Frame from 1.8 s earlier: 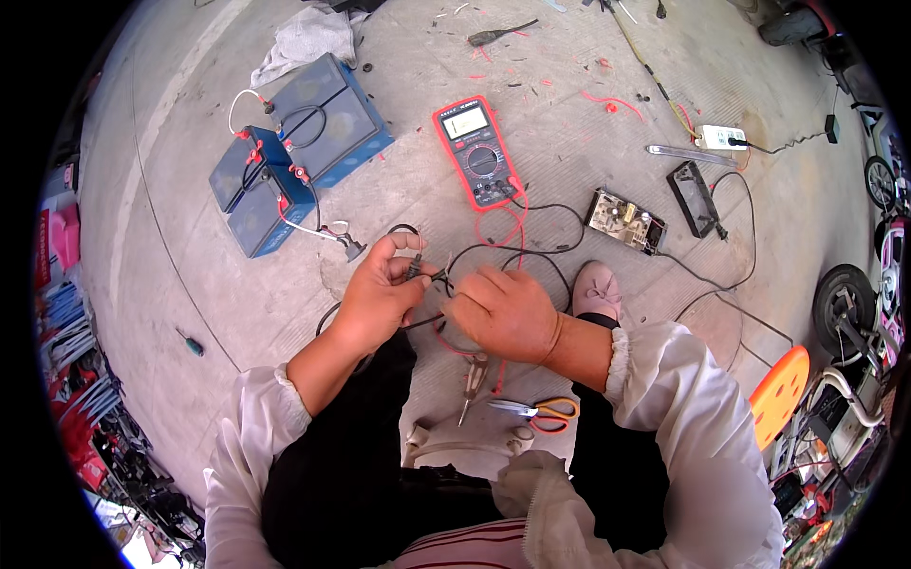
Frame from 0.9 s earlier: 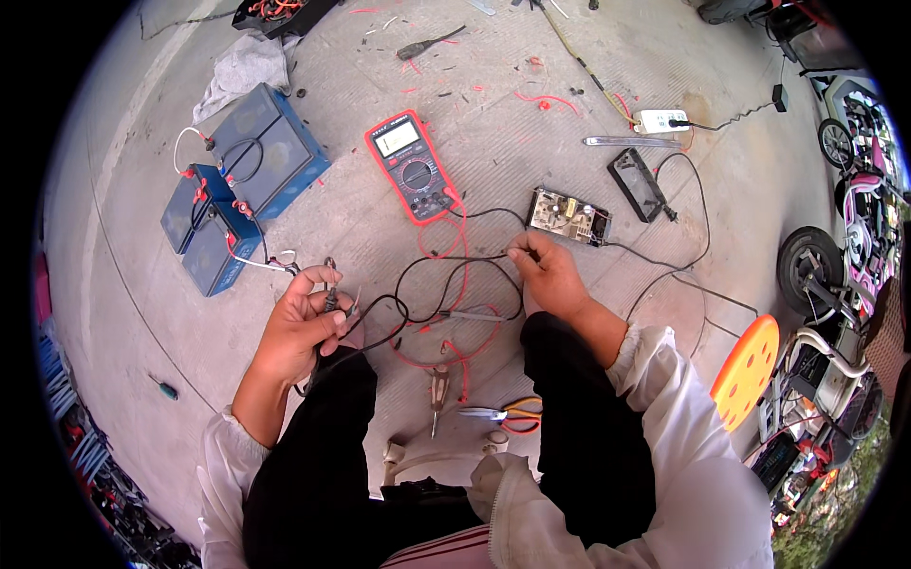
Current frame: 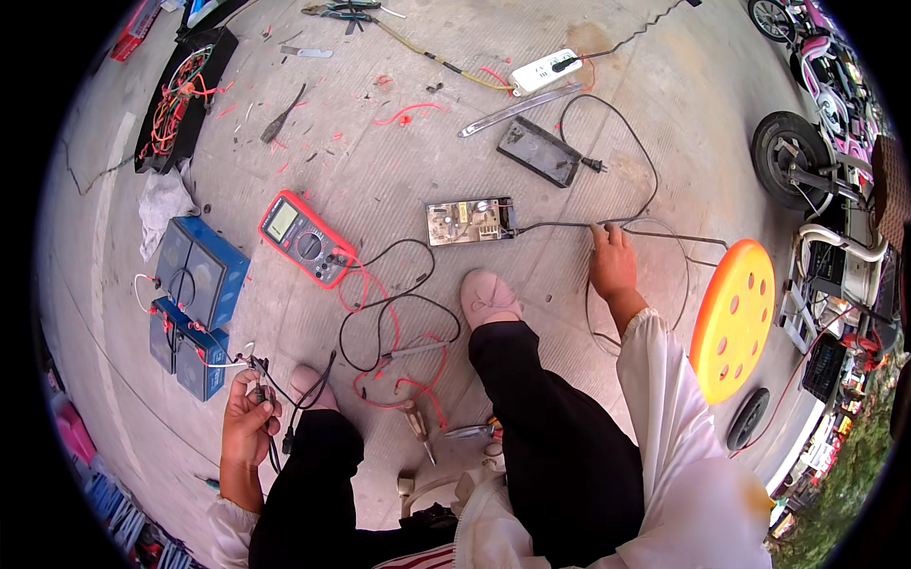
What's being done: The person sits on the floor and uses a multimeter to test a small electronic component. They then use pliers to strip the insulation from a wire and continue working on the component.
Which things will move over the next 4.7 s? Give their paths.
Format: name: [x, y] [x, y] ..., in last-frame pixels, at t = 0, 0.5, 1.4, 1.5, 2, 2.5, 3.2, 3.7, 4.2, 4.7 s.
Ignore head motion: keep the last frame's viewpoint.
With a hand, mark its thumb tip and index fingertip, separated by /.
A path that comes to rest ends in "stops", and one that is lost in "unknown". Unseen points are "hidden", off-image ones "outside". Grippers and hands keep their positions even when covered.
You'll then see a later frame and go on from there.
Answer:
short black cable with connector: [282, 395] [274, 371] [265, 367] [262, 369] [259, 366] [256, 358] [250, 350] [240, 360] [231, 373] [236, 380]
black power plug with cord: [594, 165] [583, 160] [563, 72] [559, 69] [557, 72] [556, 73] [557, 74] [537, 68] [545, 69] [545, 69]
left hand: [272, 404]/[256, 373] [273, 410]/[260, 380] [267, 412]/[254, 384] [266, 414]/[254, 386] [263, 412]/[252, 384] [259, 403]/[248, 377] [250, 397]/[239, 371] [251, 403]/[240, 377] [252, 413]/[239, 385] [258, 421]/[245, 393]
right hand: [600, 249]/[597, 223] [587, 179]/[586, 162] [574, 68]/[575, 70] [569, 67]/[571, 70] [568, 66]/[570, 68] [567, 67]/[570, 72] [559, 68]/[565, 73] [515, 66]/[528, 78] [328, 255]/[335, 231] [334, 240]/[335, 232]

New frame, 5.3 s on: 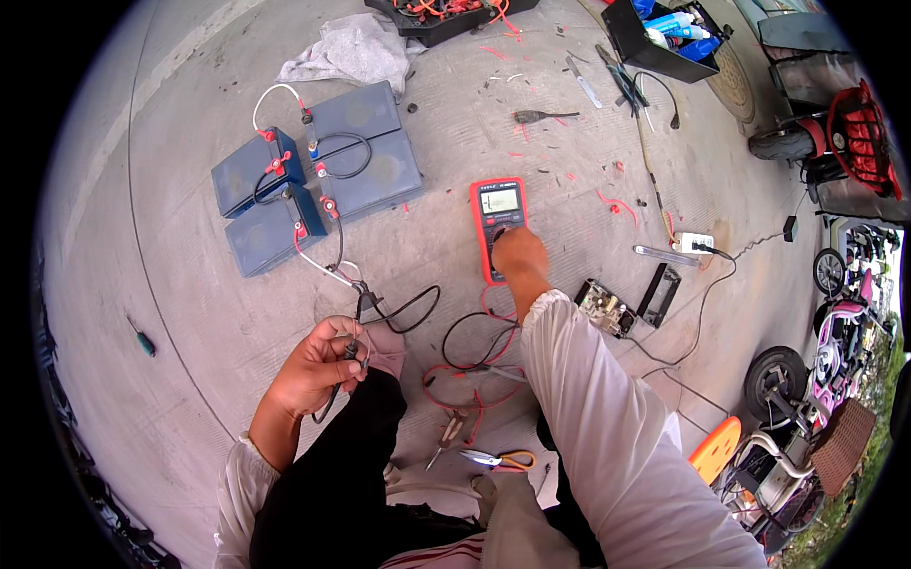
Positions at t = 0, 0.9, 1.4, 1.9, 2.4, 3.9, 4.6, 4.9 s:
short black cable with connector: [366, 302] [366, 301] [380, 321] [386, 322] [397, 310] [380, 306] stops
pair of multimeter test probes with red and black leads: [504, 371] [504, 371] [504, 371] [493, 366] [483, 362] [510, 384] [580, 362] [637, 338]
left hand: [358, 367]/[359, 330] [355, 366]/[353, 328] [379, 366]/[374, 325] [372, 377]/[363, 336] [392, 365]/[387, 326] [370, 367]/[363, 329] stops
right hand: [505, 230]/[510, 243] [499, 234]/[500, 246] [570, 325]/[579, 324] [508, 379]/[502, 375] [494, 381]/[491, 377] [509, 408]/[503, 401] [568, 352]/[568, 344] [629, 321]/[621, 318]

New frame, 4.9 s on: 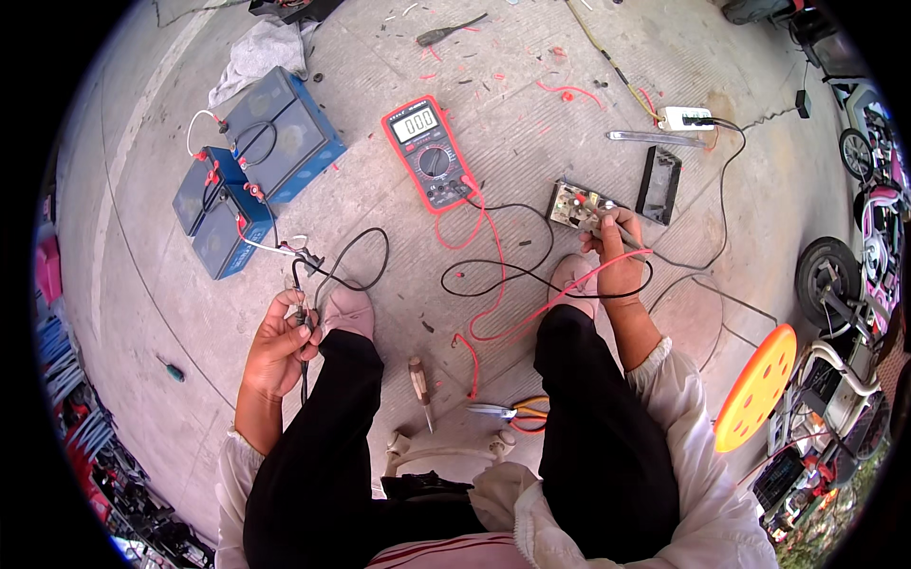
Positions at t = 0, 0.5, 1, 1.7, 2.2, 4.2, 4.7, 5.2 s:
pair of multimeter test probes with red and black leads: [625, 235] [597, 234] [589, 217] [578, 211] [576, 211] [576, 212] [578, 212] [563, 247]
right hand: [610, 216]/[600, 215] [594, 220]/[584, 218] [579, 202]/[578, 197] [566, 198]/[569, 200] [564, 198]/[567, 199] [564, 199]/[567, 201] [567, 197]/[567, 195] [560, 235]/[556, 215]

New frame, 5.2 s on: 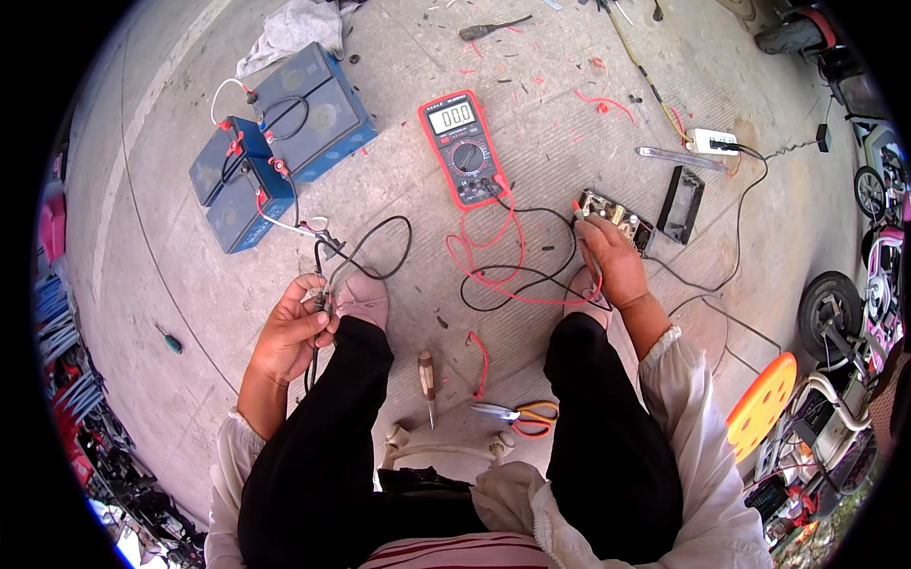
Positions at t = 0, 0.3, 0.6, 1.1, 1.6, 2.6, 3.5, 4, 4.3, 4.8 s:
short black cable with connector: [327, 252] [327, 252] [328, 251] [328, 251] [329, 251] [329, 252] [330, 249] [330, 248] [331, 258] [370, 290]
pair of multimeter test probes with red and black leads: [589, 256] [593, 257] [589, 238] [589, 238] [589, 233] [595, 225] [594, 227] [518, 325] [510, 323] [510, 323]
right hand: [585, 244]/[583, 224] [588, 240]/[581, 220] [584, 227]/[583, 207] [582, 226]/[583, 207] [584, 222]/[584, 204] [588, 218]/[590, 201] [587, 219]/[589, 202] [536, 334]/[510, 314] [589, 218]/[591, 190] [416, 327]/[390, 305]

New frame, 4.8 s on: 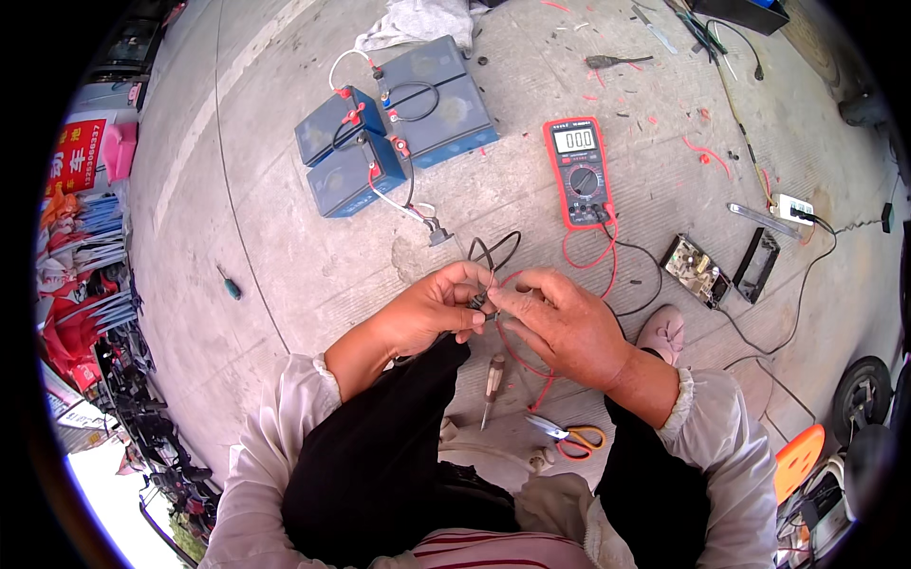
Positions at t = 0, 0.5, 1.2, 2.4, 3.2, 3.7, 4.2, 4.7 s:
short black cable with connector: [484, 284] [493, 305] [443, 354] [481, 564] outside outside outside outside
left hand: [481, 319]/[493, 284] [489, 326]/[502, 292] [395, 297]/[405, 294] [460, 567]/[475, 557] outside outside outside outside
right hand: [522, 329]/[506, 303] [525, 333]/[518, 318] [548, 403]/[546, 389] [503, 567]/[510, 543] outside [763, 542]/[731, 505] outside/[673, 536] outside

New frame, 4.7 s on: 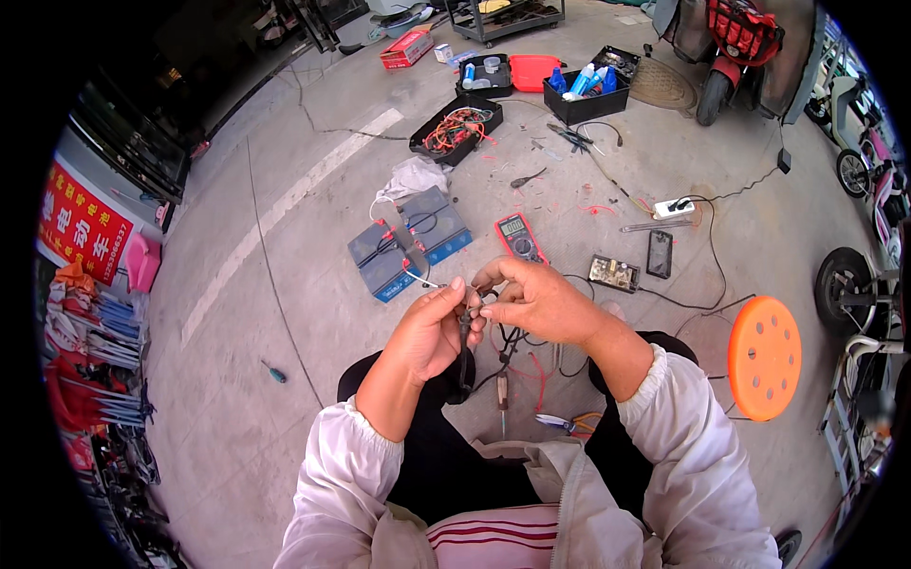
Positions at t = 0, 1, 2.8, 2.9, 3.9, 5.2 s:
short black cable with connector: [495, 321] [504, 327] [513, 267] [519, 266] [84, 202] [213, 44]
left hand: [459, 280]/[474, 301] [475, 313]/[482, 321] [483, 281]/[492, 288] [488, 283]/[498, 289] unknown
right hand: [490, 315]/[481, 291] [503, 310]/[498, 300] [586, 237]/[582, 228] [583, 244]/[580, 234] [716, 315]/[716, 310] [364, 58]/[368, 66]

